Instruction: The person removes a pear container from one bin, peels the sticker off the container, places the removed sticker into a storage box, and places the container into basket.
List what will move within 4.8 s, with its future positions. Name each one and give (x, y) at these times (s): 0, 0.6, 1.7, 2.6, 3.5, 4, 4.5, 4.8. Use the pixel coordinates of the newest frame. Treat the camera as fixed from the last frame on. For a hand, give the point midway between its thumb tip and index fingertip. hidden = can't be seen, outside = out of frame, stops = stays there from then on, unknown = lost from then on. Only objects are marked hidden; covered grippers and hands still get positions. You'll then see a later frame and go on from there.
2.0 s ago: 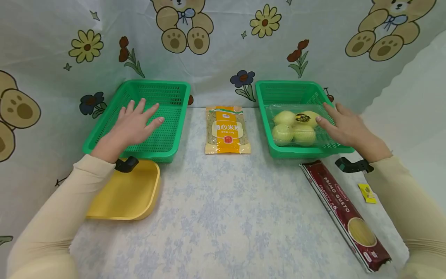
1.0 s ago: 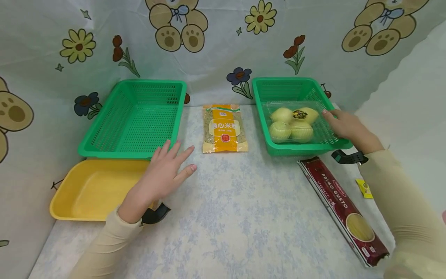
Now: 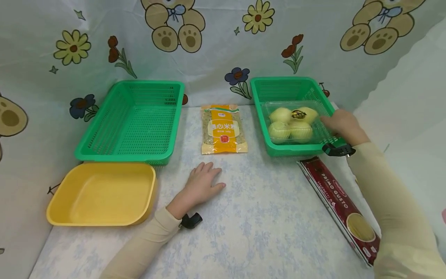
clear plastic container of pears: (295, 123) (295, 123) (296, 116) (299, 114) (303, 107) (298, 89) (248, 104) (229, 119)
round black and gold sticker: (298, 114) (298, 114) (297, 105) (295, 106) (302, 99) (299, 80) (246, 95) (225, 113)
left hand: (225, 178) (225, 180) (226, 181) (225, 180) (225, 180) (225, 180) (216, 164) (197, 151)
right hand: (330, 123) (333, 114) (337, 104) (326, 99) (337, 95) (339, 81) (282, 90) (261, 105)

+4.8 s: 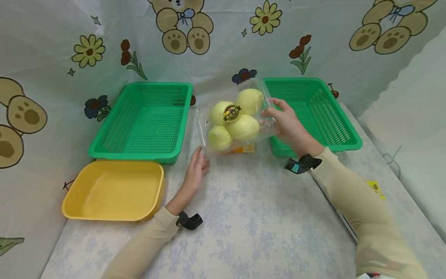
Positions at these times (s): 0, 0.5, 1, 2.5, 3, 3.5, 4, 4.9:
clear plastic container of pears: (236, 119) (225, 142) (228, 151) (232, 169) stops
round black and gold sticker: (232, 113) (222, 137) (227, 146) (234, 161) stops
left hand: (204, 151) (199, 161) (199, 165) (193, 176) (192, 176) (196, 159) (238, 158) (233, 165)
right hand: (268, 106) (257, 133) (259, 146) (271, 160) stops

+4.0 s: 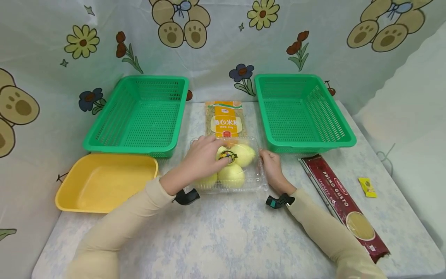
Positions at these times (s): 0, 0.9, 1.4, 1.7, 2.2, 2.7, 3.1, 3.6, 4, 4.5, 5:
round black and gold sticker: (228, 157) (228, 157) (228, 157) (228, 157) (228, 157) (229, 156) (228, 156) (229, 156) (228, 155) (206, 148) (153, 149)
left hand: (232, 153) (228, 160) (228, 159) (226, 154) (226, 152) (225, 151) (228, 152) (231, 150) (228, 149) (205, 140) (151, 142)

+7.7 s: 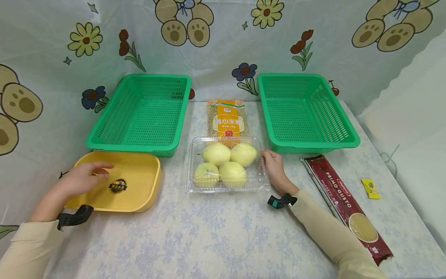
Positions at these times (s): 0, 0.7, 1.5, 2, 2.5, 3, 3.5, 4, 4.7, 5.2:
clear plastic container of pears: (228, 164) (228, 164) (228, 164) (228, 164) (228, 165) (228, 163) (228, 162) (227, 159) (225, 157) (216, 137)
left hand: (112, 172) (159, 159) (195, 155) (194, 163) (196, 163) (197, 161) (197, 166) (196, 161) (193, 160) (180, 138)

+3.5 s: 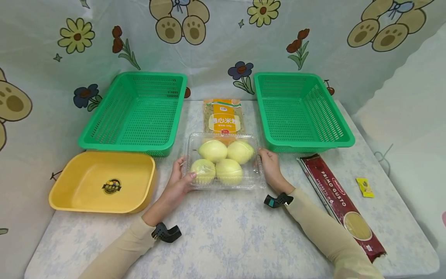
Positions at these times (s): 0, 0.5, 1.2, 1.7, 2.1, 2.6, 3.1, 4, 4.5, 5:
clear plastic container of pears: (224, 161) (223, 159) (221, 157) (212, 136) (173, 100) (134, 91) (132, 104) (139, 116) (139, 115) (141, 120)
left hand: (193, 166) (192, 161) (189, 160) (175, 138) (133, 104) (98, 88) (99, 95) (101, 107) (101, 108) (108, 113)
right hand: (262, 155) (263, 155) (264, 154) (260, 153) (254, 157) (252, 156) stops

